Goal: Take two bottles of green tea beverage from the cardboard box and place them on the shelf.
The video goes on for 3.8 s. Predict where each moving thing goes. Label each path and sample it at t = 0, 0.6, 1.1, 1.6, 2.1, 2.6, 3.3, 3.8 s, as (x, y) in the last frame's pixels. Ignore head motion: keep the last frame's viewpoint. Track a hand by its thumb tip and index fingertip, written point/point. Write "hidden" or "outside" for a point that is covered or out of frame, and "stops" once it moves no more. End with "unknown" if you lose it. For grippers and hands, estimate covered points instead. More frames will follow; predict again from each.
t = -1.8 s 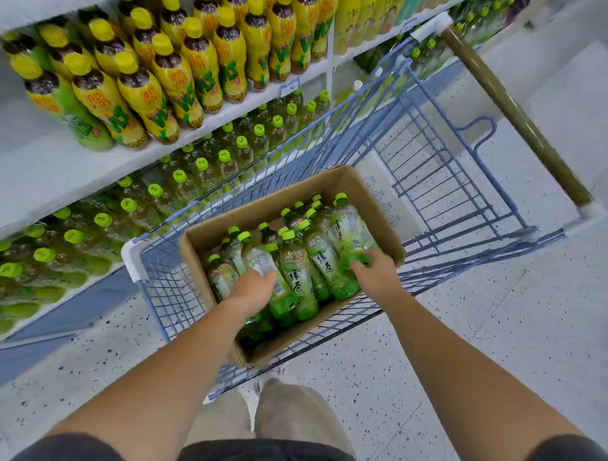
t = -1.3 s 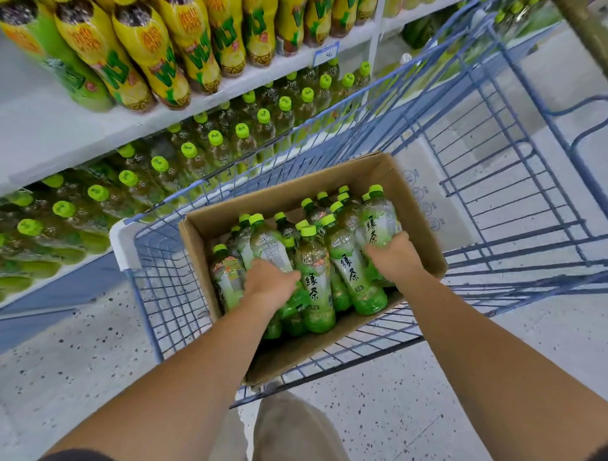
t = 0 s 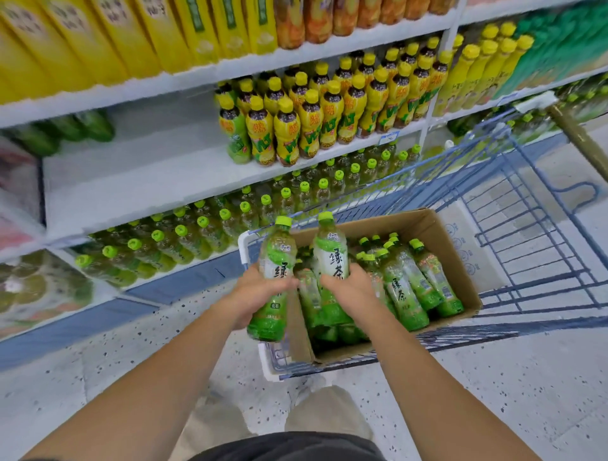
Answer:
green tea bottle: (274, 280) (44, 228) (39, 186) (85, 167) (102, 161) (105, 130) (112, 107) (109, 104)
green tea bottle: (332, 269) (127, 216) (112, 180) (139, 157) (141, 154) (142, 123) (144, 99) (139, 95)
left hand: (303, 282)/(288, 270) (95, 231)/(87, 225) (78, 190)/(68, 187) (109, 172)/(97, 159) (129, 178)/(111, 161) (133, 152)/(115, 143) (135, 124)/(118, 122) (131, 121)/(119, 123)
right hand: (321, 277)/(330, 272) (136, 230)/(150, 221) (113, 195)/(128, 183) (135, 170)/(145, 153) (138, 173)/(144, 155) (148, 148)/(152, 135) (149, 121)/(153, 110) (145, 118)/(145, 104)

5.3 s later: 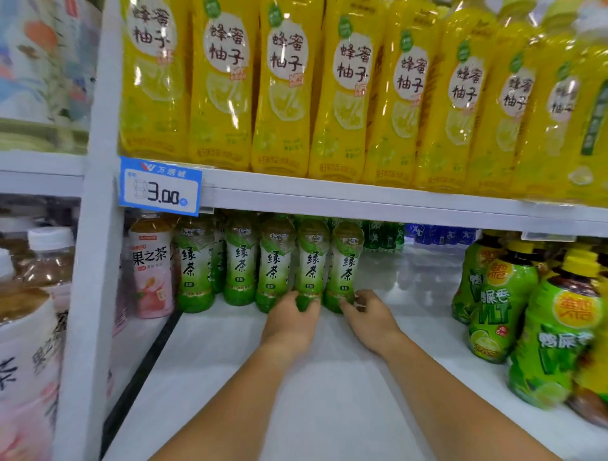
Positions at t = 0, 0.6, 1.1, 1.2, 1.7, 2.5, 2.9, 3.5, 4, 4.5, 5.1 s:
green tea bottle: (311, 263) (322, 270) stops
green tea bottle: (344, 265) (357, 270) stops
green tea bottle: hidden hidden hidden hidden hidden hidden hidden hidden hidden outside (400, 321)
green tea bottle: hidden hidden hidden hidden hidden hidden hidden hidden hidden outside (485, 326)
left hand: (316, 296)/(307, 296) (318, 345)/(305, 349) outside outside unknown
right hand: (342, 299)/(349, 297) (379, 356)/(377, 352) outside unknown

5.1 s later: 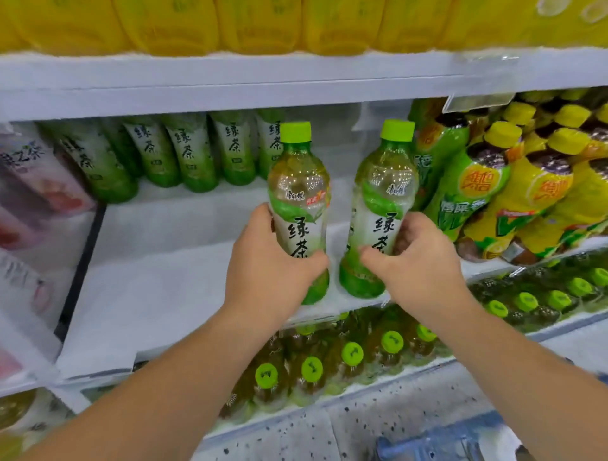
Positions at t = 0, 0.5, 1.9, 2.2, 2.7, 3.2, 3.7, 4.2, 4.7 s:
green tea bottle: (299, 214) (312, 180) (313, 133) (314, 133) (313, 131) (311, 139) stops
green tea bottle: (380, 211) (373, 182) (350, 132) (350, 128) (350, 126) (346, 130) (338, 140) stops
green tea bottle: (152, 147) (152, 147) (152, 147) (152, 147) (152, 147) (152, 147) (139, 144) (140, 139) (133, 152)
left hand: (328, 253)/(300, 216) (330, 225)/(307, 196) (318, 167)/(292, 142) (323, 164)/(300, 154) (322, 159)/(298, 155) (290, 161)/(276, 157) (172, 179)/(156, 171) (173, 167)/(152, 162) (169, 176)/(148, 172)
right hand: (358, 250)/(377, 231) (346, 234)/(363, 209) (336, 167)/(344, 154) (338, 160)/(348, 152) (340, 157)/(347, 153) (341, 159)/(350, 168) (265, 167)/(281, 177) (260, 163)/(282, 153) (260, 164)/(282, 153)

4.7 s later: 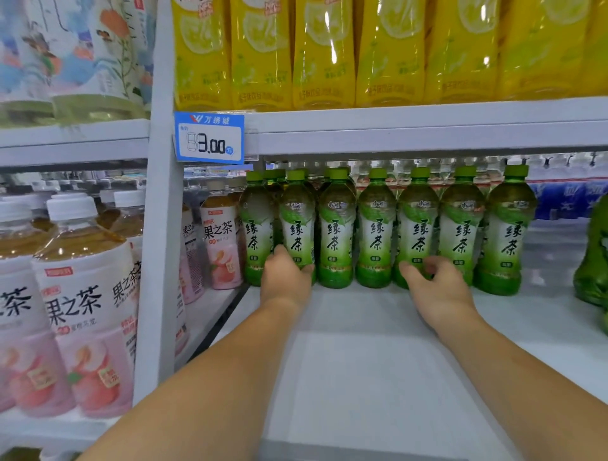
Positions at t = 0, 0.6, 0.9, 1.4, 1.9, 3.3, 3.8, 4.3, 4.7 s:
left hand: (310, 264)/(293, 259) (318, 271)/(305, 269) (351, 291)/(331, 300) unknown
right hand: (404, 257)/(424, 255) (402, 277)/(410, 279) (437, 312)/(442, 314) unknown

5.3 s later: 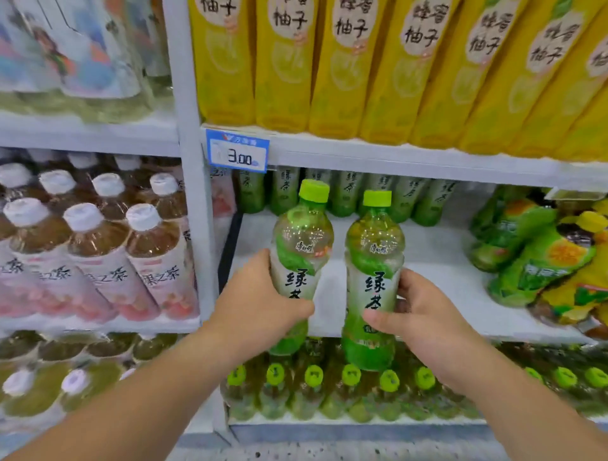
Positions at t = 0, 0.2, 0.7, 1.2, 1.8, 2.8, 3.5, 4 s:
green tea bottle: (297, 268) (281, 250) (263, 219) (253, 200) (251, 191) (250, 192) (241, 196) (241, 196)
green tea bottle: (372, 280) (350, 252) (326, 225) (300, 195) (286, 184) (286, 184) (285, 196) (280, 203)
left hand: (312, 305)/(294, 276) (294, 280)/(281, 251) (281, 251)/(250, 228) (265, 228)/(245, 209) (263, 218)/(247, 212) (266, 229)/(249, 219) (261, 240)/(245, 227) (270, 262)/(269, 275)
right hand: (361, 318)/(364, 282) (339, 287)/(346, 253) (313, 266)/(321, 239) (293, 237)/(300, 219) (280, 224)/(287, 211) (278, 230)/(288, 213) (288, 226)/(298, 221) (321, 276)/(320, 278)

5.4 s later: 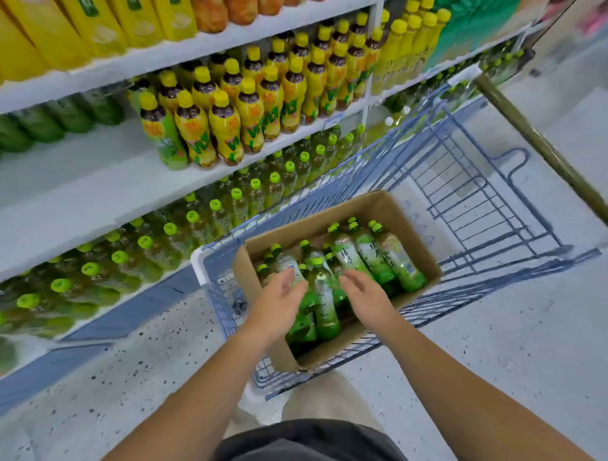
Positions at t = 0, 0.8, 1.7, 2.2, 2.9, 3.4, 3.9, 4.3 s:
green tea bottle: (323, 299) (326, 292) (335, 274) (331, 279) (266, 266) (80, 260) outside outside
green tea bottle: (348, 255) (348, 255) (355, 266) (350, 267) (311, 251) (141, 232) (38, 218) (33, 191)
left hand: (306, 277)/(295, 266) (334, 281)/(312, 274) (343, 271)/(322, 247) (345, 274)/(327, 261) (277, 261)/(263, 249) (106, 252)/(84, 238) outside outside
right hand: (338, 275)/(341, 269) (359, 266)/(363, 261) (348, 279)/(352, 276) (343, 281)/(342, 274) (302, 258)/(306, 252) (138, 246)/(144, 229) (24, 233)/(34, 214) (19, 209)/(30, 184)

